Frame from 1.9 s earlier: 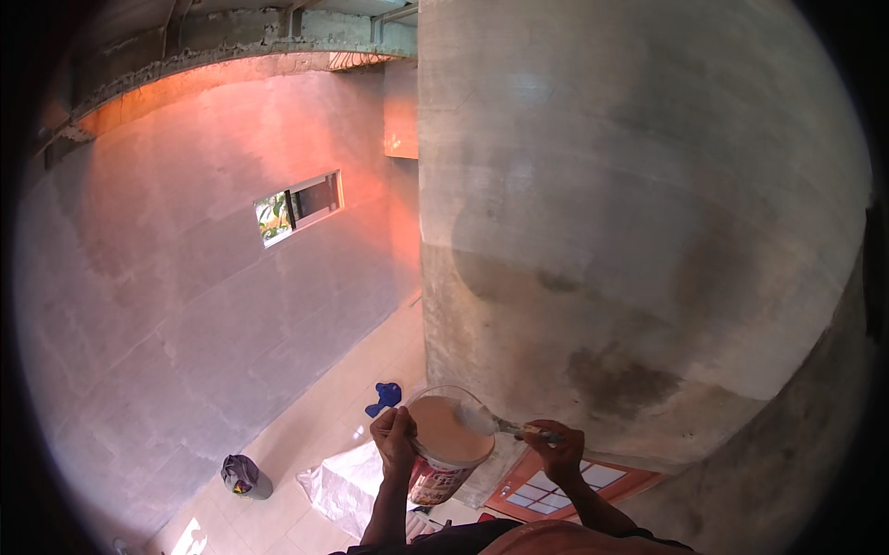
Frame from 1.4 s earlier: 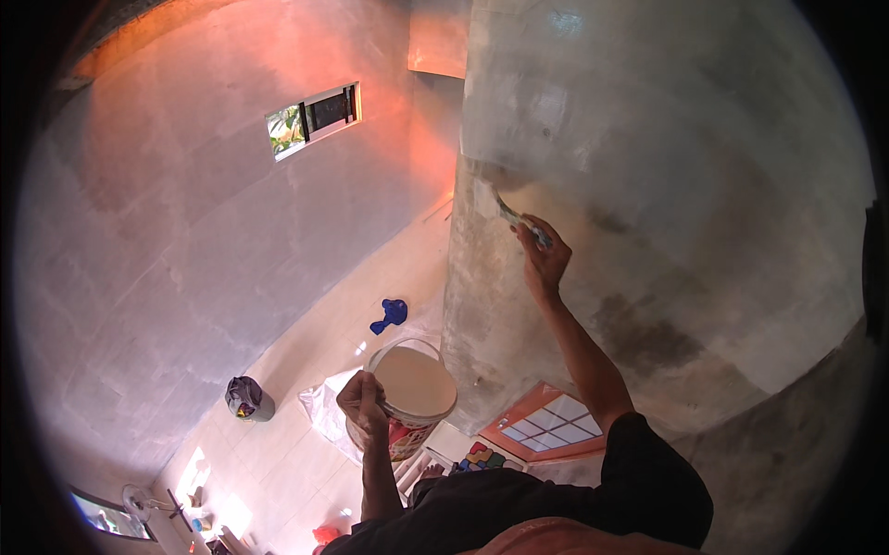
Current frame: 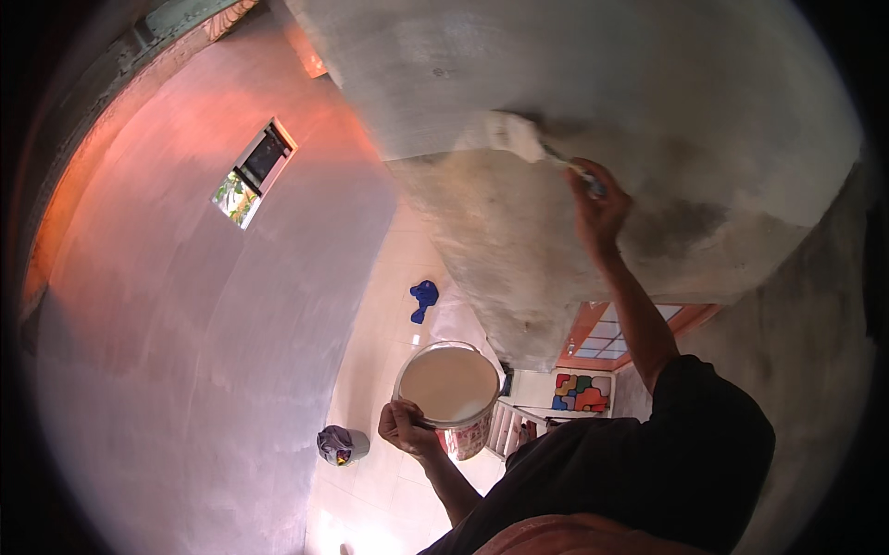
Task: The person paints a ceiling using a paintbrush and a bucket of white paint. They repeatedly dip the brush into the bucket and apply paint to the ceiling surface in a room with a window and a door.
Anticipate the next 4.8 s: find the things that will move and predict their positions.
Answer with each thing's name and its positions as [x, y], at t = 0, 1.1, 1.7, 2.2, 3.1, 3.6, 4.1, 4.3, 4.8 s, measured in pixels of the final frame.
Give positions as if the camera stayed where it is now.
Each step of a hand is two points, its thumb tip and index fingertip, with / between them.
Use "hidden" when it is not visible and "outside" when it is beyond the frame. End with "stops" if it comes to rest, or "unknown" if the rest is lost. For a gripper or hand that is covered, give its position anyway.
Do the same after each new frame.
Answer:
white paint bucket with red label: [450, 395] [429, 407] [420, 385] [429, 388] [425, 395] [436, 381] [438, 394] [434, 396] [432, 380]
wide paintbrush: [539, 148] [378, 172] [713, 159] [531, 154] [597, 117] [723, 161] [402, 178] [394, 163] [700, 151]
left hand: [390, 402]/[411, 416] [364, 416]/[384, 431] [342, 378]/[358, 399] [358, 386]/[374, 405] [356, 394]/[375, 412] [368, 381]/[385, 399] [378, 400]/[398, 415] [372, 402]/[392, 416] [361, 371]/[373, 394]
right hand: [570, 174]/[576, 163] [385, 186]/[388, 171] [727, 191]/[732, 184] [540, 186]/[554, 169] [630, 151]/[635, 142] [717, 185]/[731, 180] [417, 193]/[420, 177] [406, 172]/[408, 161] [725, 185]/[730, 176]

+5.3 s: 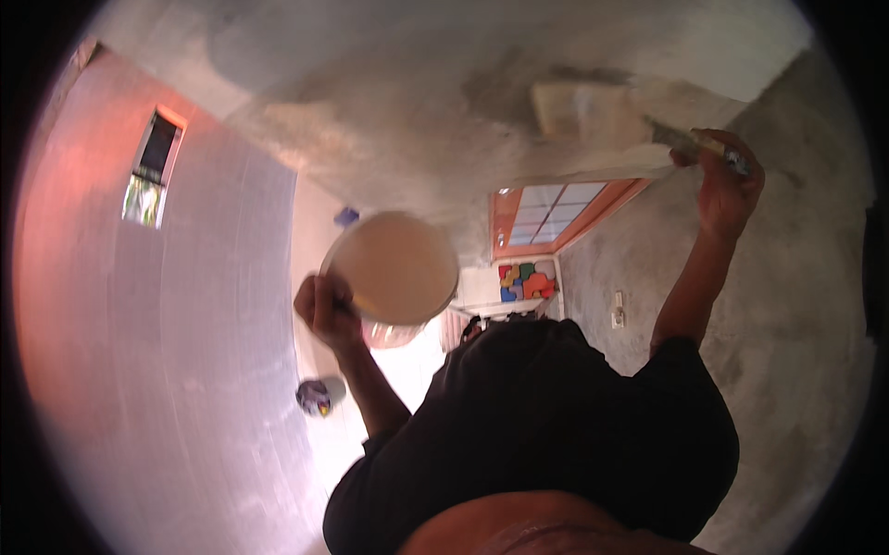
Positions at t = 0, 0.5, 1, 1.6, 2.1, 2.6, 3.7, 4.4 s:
white paint bucket with red label: [393, 275] [427, 256] [434, 259] [427, 253] [424, 250] [421, 254] [426, 242] [425, 242]
wide paintbrush: [625, 122] [449, 244] [451, 264] [451, 221] [444, 253] [445, 214] [450, 207] [455, 214]
left hand: [317, 275]/[331, 299] [362, 244]/[376, 268] [376, 246]/[383, 272] [370, 248]/[388, 270] [361, 252]/[381, 265] [364, 248]/[380, 265] [367, 244]/[387, 263] [367, 247]/[386, 260]
right hand: [704, 151]/[702, 131] [488, 248]/[464, 244] [477, 255]/[462, 260] [473, 244]/[466, 221] [467, 239]/[459, 231] [471, 226]/[461, 206] [485, 224]/[478, 203] [474, 217]/[468, 205]

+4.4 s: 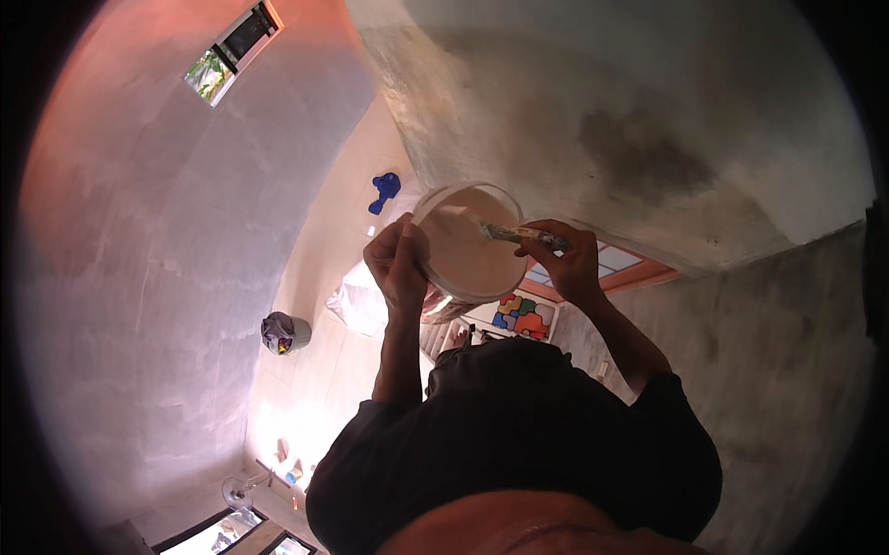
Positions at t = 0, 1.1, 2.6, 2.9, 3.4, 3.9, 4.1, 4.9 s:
white paint bucket with red label: [468, 247] [410, 280] [421, 259] [408, 271] [392, 281] [402, 258] [409, 253] [409, 293]
wide paintbrush: [507, 233] [441, 64] [668, 159] [521, 82] [408, 49] [691, 142] [740, 195] [419, 73]
left hand: [409, 226]/[422, 246] [349, 280]/[368, 298] [355, 239]/[364, 266] [340, 259]/[351, 283] [320, 274]/[334, 299] [324, 235]/[332, 266] [330, 230]/[335, 261] [353, 294]/[368, 313]
right hand: [524, 245]/[523, 231] [457, 78]/[458, 72] [653, 185]/[672, 180] [501, 128]/[518, 107] [411, 83]/[415, 70] [696, 181]/[703, 176] [733, 221]/[743, 220] [433, 94]/[439, 79]

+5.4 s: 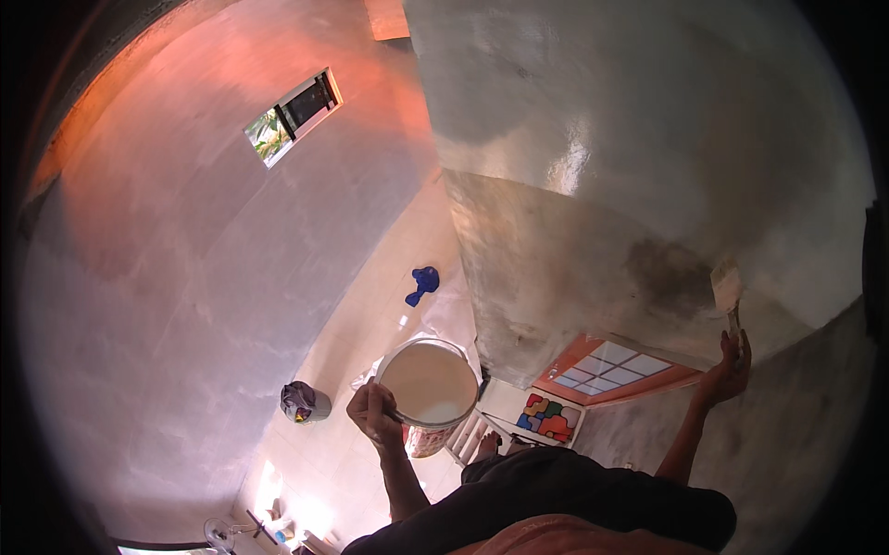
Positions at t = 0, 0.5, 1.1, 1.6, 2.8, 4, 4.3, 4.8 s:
white paint bucket with red label: [426, 393] [436, 397] [426, 401] [440, 397] [465, 376] [529, 383] [513, 385] [541, 409]
wide paintbrush: [729, 301] [447, 67] [721, 124] [576, 20] hidden [639, 375] [599, 385] [559, 346]
left hand: [371, 387]/[387, 402] [383, 385]/[399, 402] [374, 389]/[392, 406] [389, 381]/[404, 400] [400, 341]/[401, 369] [482, 347]/[479, 370] [476, 353]/[467, 375] [507, 379]/[497, 394]
right hand: [730, 333]/[735, 326] [474, 84]/[481, 72] [761, 174]/[762, 164] [642, 44]/[644, 35] unknown

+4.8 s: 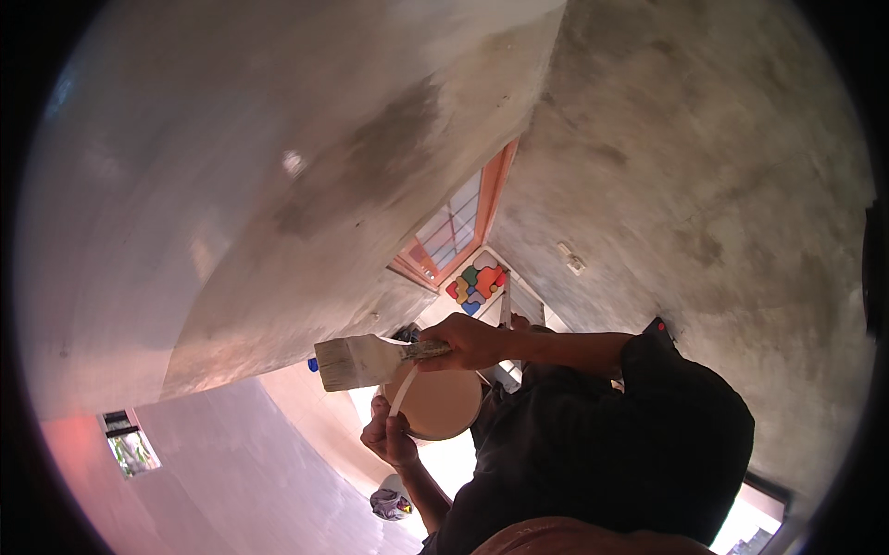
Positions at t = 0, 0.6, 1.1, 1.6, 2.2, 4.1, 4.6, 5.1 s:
white paint bucket with red label: [435, 395] [475, 338] [502, 268] [527, 250] [528, 246] [449, 351] [455, 353] [464, 352]
wide paintbrush: [375, 358] [419, 310] [496, 240] [561, 193] [566, 189] [407, 306] [399, 326] [401, 320]
left hand: [389, 416]/[404, 422] [427, 364]/[440, 367] [429, 335]/[435, 329] [503, 360]/[480, 343] [503, 363]/[487, 355] [410, 335]/[405, 313] [418, 355]/[407, 334] [431, 365]/[431, 355]
right hand: [425, 368]/[428, 355] [473, 356]/[478, 348] [519, 285]/[535, 272] [555, 241]/[563, 239] [553, 225]/[563, 228] [440, 340]/[441, 332] [435, 350]/[441, 343] [436, 343]/[445, 334]

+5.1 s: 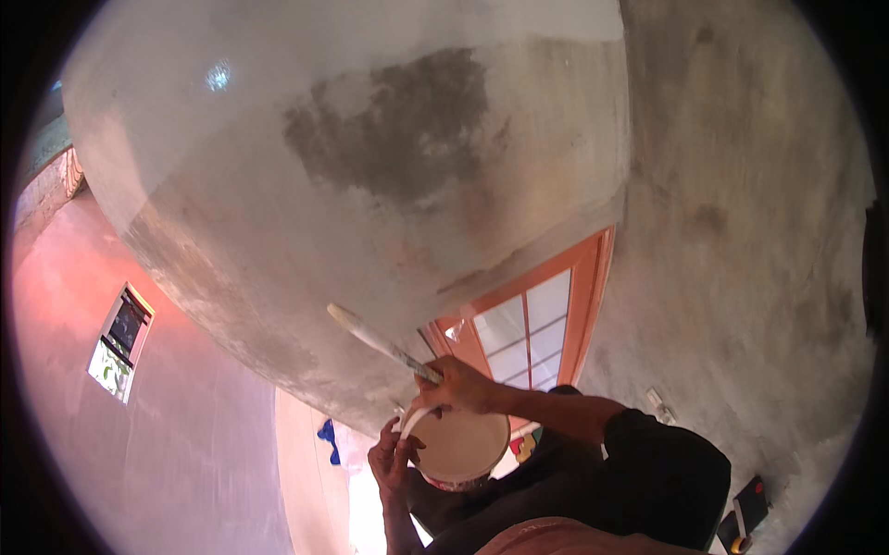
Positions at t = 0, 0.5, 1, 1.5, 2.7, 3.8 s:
white paint bucket with red label: [456, 441] [444, 445] [448, 449] [433, 448] [446, 437] [440, 436]
wide paintbrush: [381, 343] [368, 347] [335, 381] [489, 354] [464, 446] [454, 423]
left hand: [402, 439]/[414, 432] [386, 449]/[399, 449] [382, 461]/[399, 466] [394, 450]/[407, 454] [419, 434]/[432, 439] [407, 437]/[420, 441]
right hand: [416, 400]/[434, 395] [407, 407]/[421, 403] [383, 424]/[408, 432] [543, 333]/[520, 326] [488, 435]/[486, 433] [477, 433]/[470, 417]

